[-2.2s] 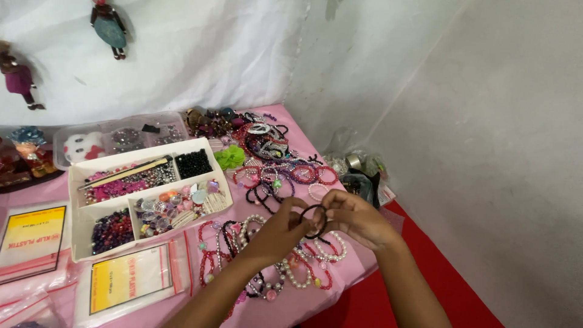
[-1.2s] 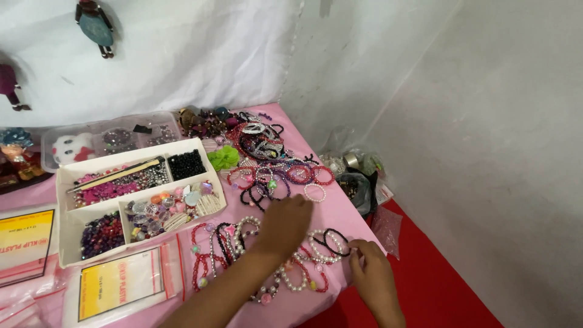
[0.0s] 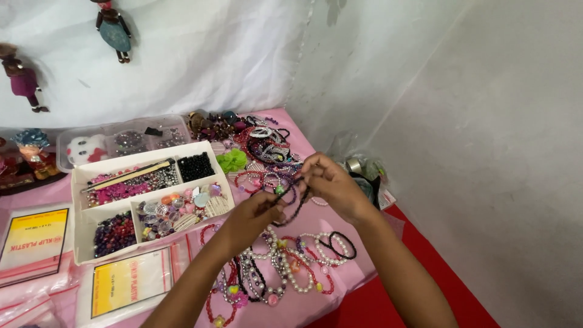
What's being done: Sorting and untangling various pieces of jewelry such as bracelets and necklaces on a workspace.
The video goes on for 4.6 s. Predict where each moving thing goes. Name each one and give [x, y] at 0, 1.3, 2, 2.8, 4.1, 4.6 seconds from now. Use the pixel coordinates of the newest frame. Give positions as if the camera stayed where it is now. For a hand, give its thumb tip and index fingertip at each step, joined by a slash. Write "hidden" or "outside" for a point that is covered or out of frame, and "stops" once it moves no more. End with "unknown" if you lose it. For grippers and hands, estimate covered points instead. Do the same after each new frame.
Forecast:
large black bead bracelet: [291, 201] [355, 241] [349, 242] stops
dark purple bead bracelet: [281, 190] [281, 190] [281, 196] [279, 181] [281, 212] [282, 230]
left hand: [280, 212]/[282, 205] [324, 229]/[334, 235] [275, 190]/[285, 185] [264, 189]/[277, 186] [261, 193]/[275, 183] [264, 212]/[279, 209]
right hand: [306, 180]/[302, 170] [362, 258]/[358, 255] [284, 216]/[283, 205] [304, 159]/[295, 159] [304, 225]/[311, 219] [290, 249]/[286, 245]

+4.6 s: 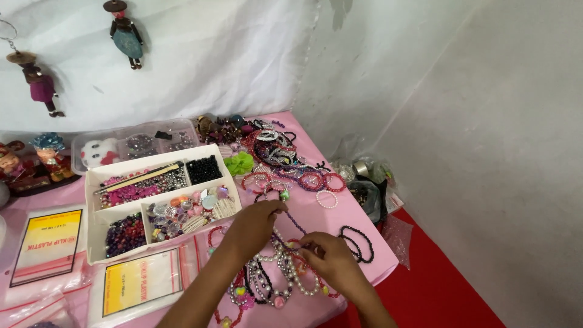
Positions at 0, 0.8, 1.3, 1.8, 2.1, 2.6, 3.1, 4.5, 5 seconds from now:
silver bracelet with green charm: [277, 190] [277, 190] [273, 179] [268, 166] [272, 169] [273, 203] [291, 202] [297, 231] [297, 231]
small white pearl bracelet: [327, 199] [327, 199] [327, 199] [327, 199] [327, 199] hidden hidden [326, 199] [306, 206]
left hand: [272, 212]/[287, 209] [284, 205]/[287, 201] [259, 178]/[263, 171] [256, 179]/[260, 171] [266, 180]/[254, 163] [274, 189]/[273, 185] [291, 208]/[293, 199] [298, 209]/[297, 208] [280, 207]/[279, 192]
right hand: [298, 249]/[294, 245] [302, 220]/[304, 220] [277, 188]/[276, 185] [271, 160]/[268, 157] [283, 157]/[279, 154] [284, 204]/[278, 189] [297, 195]/[293, 189] [330, 207]/[330, 201] [316, 208]/[315, 200]

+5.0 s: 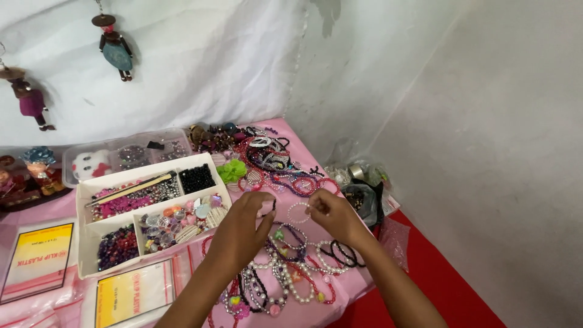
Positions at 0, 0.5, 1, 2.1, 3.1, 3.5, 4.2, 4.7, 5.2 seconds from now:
small white pearl bracelet: [300, 212] [297, 218] [306, 226] [303, 231] stops
red bead bracelet: [328, 186] [328, 186] [328, 186] [328, 186] [300, 211] [300, 234] [321, 230] stops
left hand: [273, 215]/[271, 200] [286, 220]/[288, 212] [294, 230]/[300, 226] [284, 233]/[291, 228] [280, 209]/[285, 207] [281, 221]/[289, 225] [313, 225]/[312, 221] [299, 214]/[306, 209] [241, 184]/[250, 172]
right hand: [310, 214]/[309, 206] [310, 213]/[313, 208] [316, 232]/[309, 223] [322, 194]/[324, 192] [319, 207]/[313, 202] [314, 240]/[309, 233] [328, 233]/[328, 228] [329, 229]/[329, 228] [276, 211]/[268, 201]

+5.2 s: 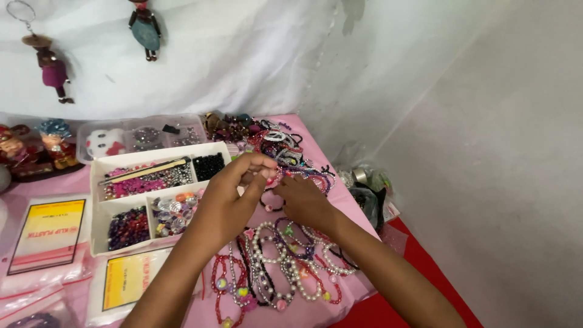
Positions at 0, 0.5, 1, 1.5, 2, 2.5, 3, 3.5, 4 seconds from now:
black bracelet with pink charm: [272, 200] [279, 192] [278, 194] [292, 189] [302, 193] [311, 200] [280, 200] [269, 206] [270, 208]
left hand: [267, 175]/[276, 163] [261, 179]/[267, 172] [265, 191]/[265, 185] [271, 193]/[276, 185] [284, 200]/[293, 195] [285, 210]/[300, 202] [262, 215]/[268, 208] [266, 219]/[264, 220] [261, 215]/[265, 210]
right hand: [286, 206]/[279, 195] [278, 188]/[276, 181] [286, 190]/[283, 177] [306, 176]/[301, 169] [319, 179]/[311, 166] [340, 182]/[323, 173] [291, 191]/[282, 184] [280, 204]/[274, 209] [280, 212]/[278, 210]

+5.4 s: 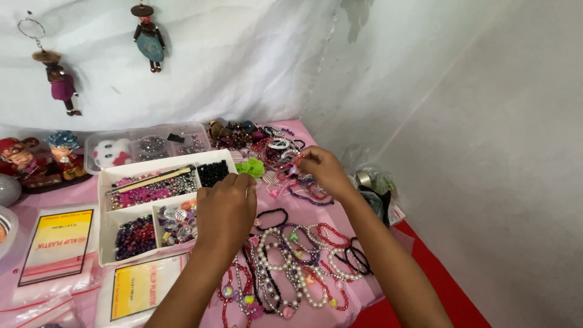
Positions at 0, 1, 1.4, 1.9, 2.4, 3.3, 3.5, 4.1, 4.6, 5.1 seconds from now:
pink bracelet with lilac charm: [290, 173] [283, 187] [299, 193] [290, 193] [285, 202] [296, 193] [300, 193] [300, 195] [290, 202] [305, 204]
silver bead bracelet: hidden hidden hidden hidden [296, 189] [307, 185] [313, 179] [319, 162] [312, 176] [312, 176]
left hand: [251, 190]/[249, 187] [264, 200]/[267, 193] [292, 203]/[297, 193] [277, 191]/[277, 187] [279, 199]/[279, 194] [275, 205]/[277, 198] [287, 204]/[291, 198] [280, 206]/[285, 202] [279, 208]/[284, 204] [292, 210]/[294, 201]
right hand: [299, 163]/[296, 158] [296, 182]/[292, 182] [313, 181]/[304, 181] [299, 193]/[296, 189] [304, 194]/[305, 192] [307, 192]/[308, 190] [321, 181]/[320, 178] [322, 158]/[321, 155] [292, 210]/[295, 204] [307, 188]/[303, 185]

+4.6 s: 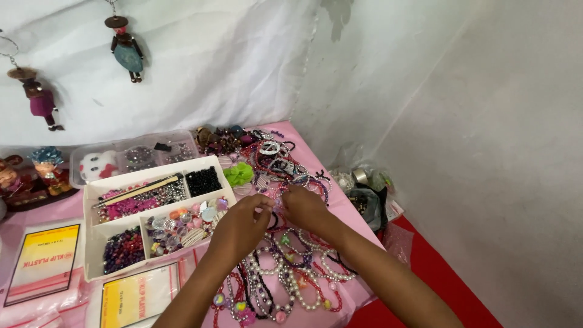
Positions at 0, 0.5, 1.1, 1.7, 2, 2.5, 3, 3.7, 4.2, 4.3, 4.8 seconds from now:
pink bracelet with lilac charm: [279, 205] [291, 208] [286, 221] stops
violet bead bracelet: [311, 190] [311, 190] [311, 190] [298, 193] [301, 187] [307, 202] [312, 212] [311, 224] stops
pinkish-red bead bracelet: [306, 191] [306, 191] [306, 191] [306, 191] [306, 191] [306, 191] [306, 191] [306, 191] [291, 192] [289, 188] [282, 178]
left hand: [268, 212]/[273, 208] [280, 214]/[283, 204] [271, 224]/[271, 222] [266, 203]/[271, 197] [268, 201]/[273, 193] [293, 226]/[298, 223] [293, 224]/[291, 217] [290, 224]/[289, 226] [278, 210]/[282, 207] [277, 210]/[282, 207] [268, 204]/[272, 197]
right hand: [284, 213]/[288, 207] [296, 190]/[292, 188] [295, 217]/[288, 215] [309, 204]/[309, 201] [306, 185]/[304, 178] [320, 175]/[315, 172] [340, 200]/[333, 194] [328, 206]/[325, 205] [300, 192]/[298, 189] [295, 188]/[293, 186] [290, 173]/[287, 170]

